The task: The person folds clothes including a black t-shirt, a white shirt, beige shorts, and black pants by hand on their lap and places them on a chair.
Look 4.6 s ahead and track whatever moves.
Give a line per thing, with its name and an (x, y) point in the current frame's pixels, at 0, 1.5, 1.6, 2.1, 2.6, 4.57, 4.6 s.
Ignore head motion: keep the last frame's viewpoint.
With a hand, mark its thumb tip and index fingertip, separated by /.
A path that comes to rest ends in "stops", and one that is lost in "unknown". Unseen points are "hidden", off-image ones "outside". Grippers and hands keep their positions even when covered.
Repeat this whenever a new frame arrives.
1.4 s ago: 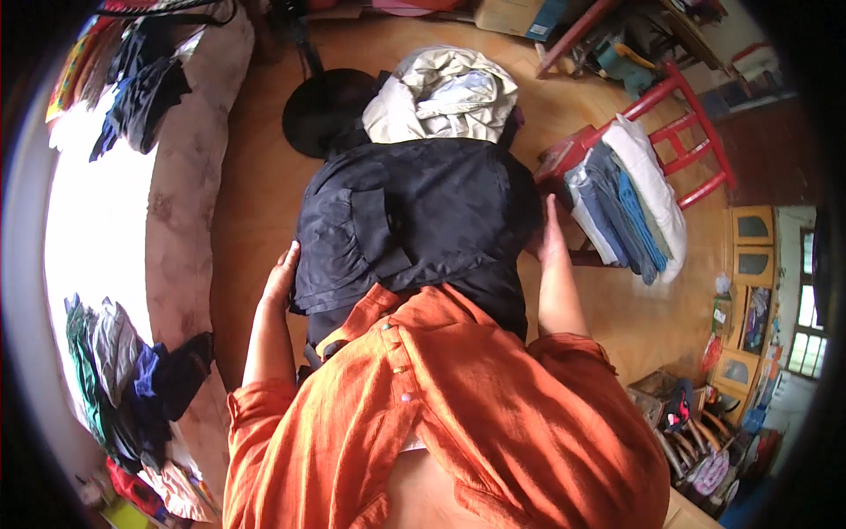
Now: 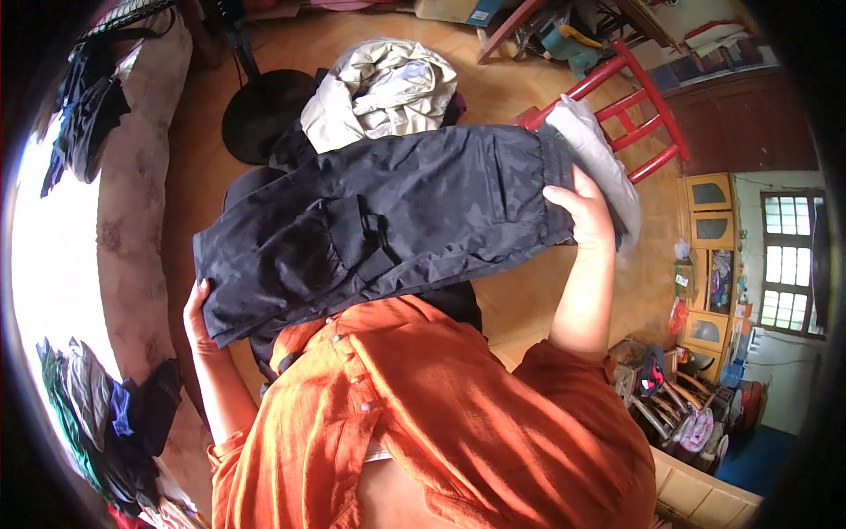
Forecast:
black camouflage pants: (397, 225) (289, 256) (290, 256) (372, 217) (409, 216) (93, 261) (93, 261)
stack of folded jeans and clothes: (598, 159) (598, 159) (598, 159) (598, 159) (598, 159) (581, 172) (582, 172)
left hand: (205, 281)/(219, 263) (230, 285)/(240, 235) (233, 279)/(244, 231) (464, 287)/(477, 238) (342, 238)/(343, 227) (242, 184)/(243, 177) (248, 180)/(249, 175)
right hand: (549, 190)/(544, 157) (360, 305)/(347, 283) (370, 322)/(356, 306) (449, 205)/(461, 183) (449, 209)/(441, 190) (573, 181)/(604, 159) (577, 180)/(602, 161)

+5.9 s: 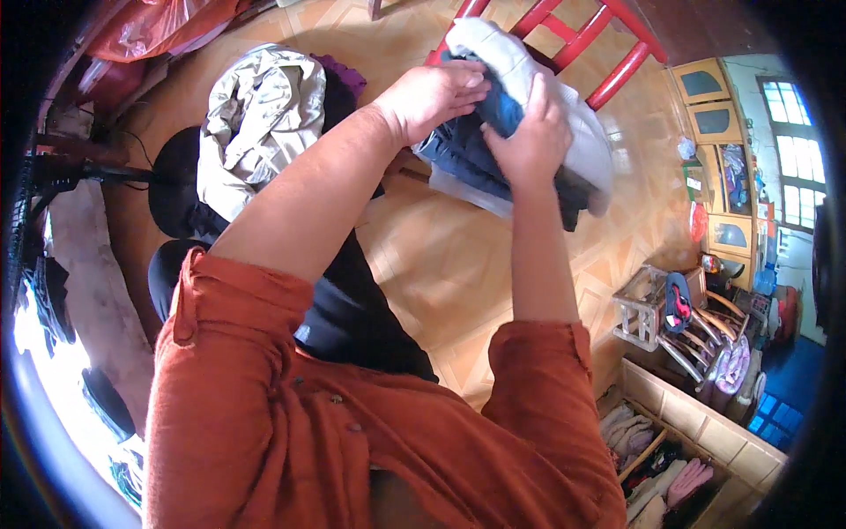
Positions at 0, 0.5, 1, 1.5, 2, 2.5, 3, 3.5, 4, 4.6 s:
stack of folded jeans and clothes: (516, 126) (512, 116) (510, 116) (498, 102) (510, 118) (517, 114) (522, 115) (521, 117) (517, 112) (499, 131)
left hand: (478, 73)/(484, 73) (477, 173)/(460, 147) (501, 185)/(513, 132) (492, 196)/(498, 137) (437, 179)/(437, 137) (469, 203)/(465, 155) (467, 139)/(432, 132) (443, 135)/(429, 132) (485, 184)/(492, 141) (277, 228)/(292, 208)
right hand: (487, 127)/(542, 77) (530, 107)/(575, 80) (545, 105)/(573, 87) (535, 99)/(559, 82) (541, 111)/(579, 93) (552, 110)/(575, 90) (560, 106)/(577, 87) (562, 101)/(574, 83) (565, 96)/(575, 81) (511, 128)/(552, 85)

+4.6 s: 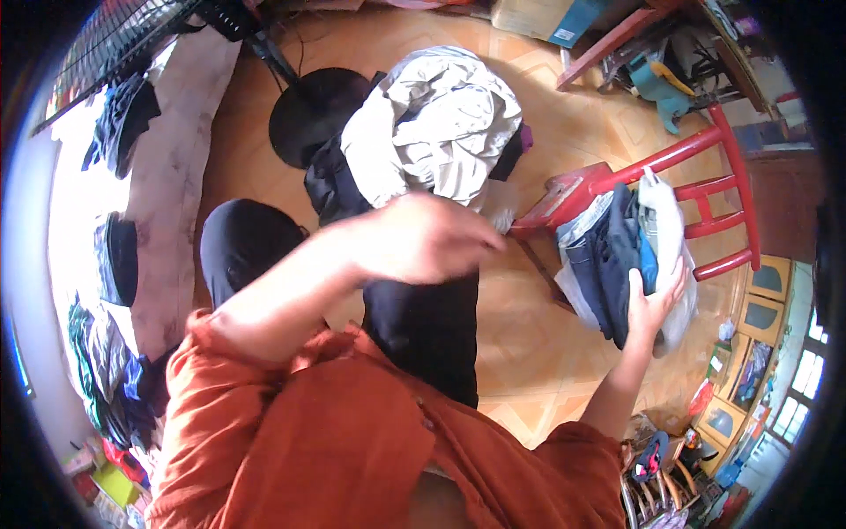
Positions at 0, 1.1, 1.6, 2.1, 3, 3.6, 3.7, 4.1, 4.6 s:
beige shorts: (434, 130) (307, 216) (313, 250) (319, 252) (321, 243) (265, 335) stops
black pants with white stripe: hidden (381, 133) (381, 133) (381, 133) (365, 153) (352, 186) (340, 204) (105, 239) (123, 259)
crumpled dark navy garment: hidden (465, 107) (449, 120) (468, 124) stops
left hand: (479, 257)/(496, 248) (307, 292)/(317, 290) (292, 263)/(302, 257) (298, 264)/(306, 261) (325, 256)/(333, 249) (295, 206)/(325, 182) (282, 230)/(311, 206) (101, 268)/(109, 251) (101, 284)/(92, 285)
right hand: (639, 270)/(683, 258) (329, 287)/(316, 270) (461, 143)/(464, 108) (501, 151)/(502, 151) (420, 126)/(427, 107) (446, 217)/(449, 181) (428, 227)/(430, 194) (281, 219)/(272, 205) (357, 255)/(358, 255)

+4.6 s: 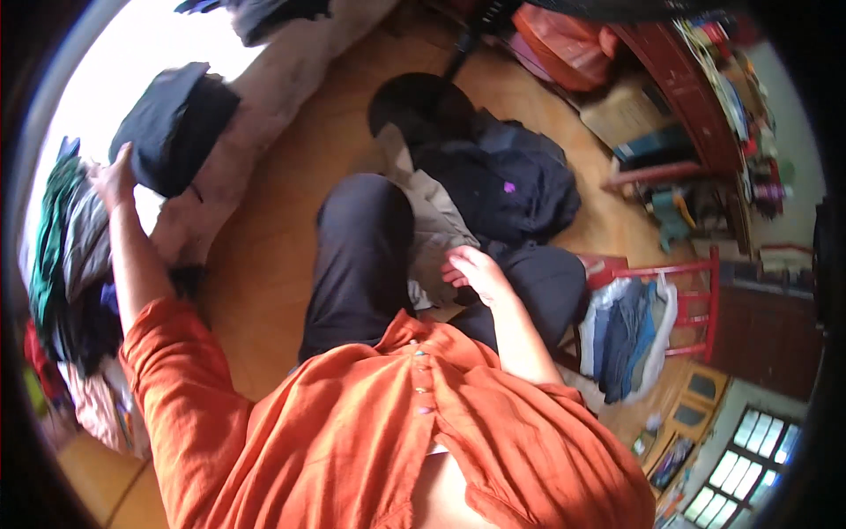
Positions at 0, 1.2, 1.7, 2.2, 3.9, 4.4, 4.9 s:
beige shorts: (434, 231) (402, 220) (440, 263) (470, 232) (543, 212) (573, 212) (573, 212)
crumpled dark navy garment: (535, 185) (535, 185) (535, 185) (535, 185) (535, 185) (550, 196) (520, 196)
left hand: (130, 139)/(117, 133) (154, 125)/(146, 110) (177, 116)/(163, 105) (181, 112)/(164, 102) unknown
right hand: (453, 259)/(446, 259) (415, 240)/(425, 220) (456, 240)/(458, 239) (547, 210)/(541, 210) (573, 196)/(579, 181) (543, 247)/(545, 244) (415, 273)/(416, 236)

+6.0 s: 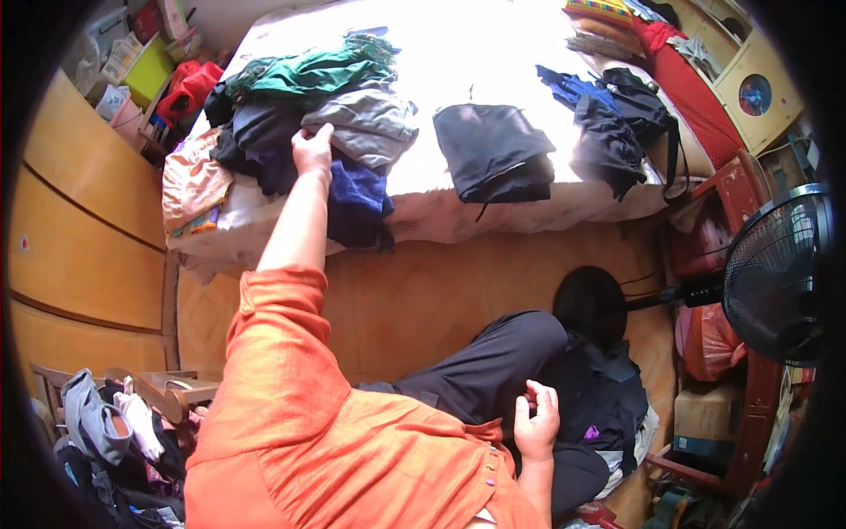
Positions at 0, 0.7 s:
light grey garment: (364, 122) (521, 316)
left hand: (328, 122)/(312, 127) (462, 342)/(494, 298)
right hand: (523, 399)/(530, 384) (494, 380)/(551, 344)

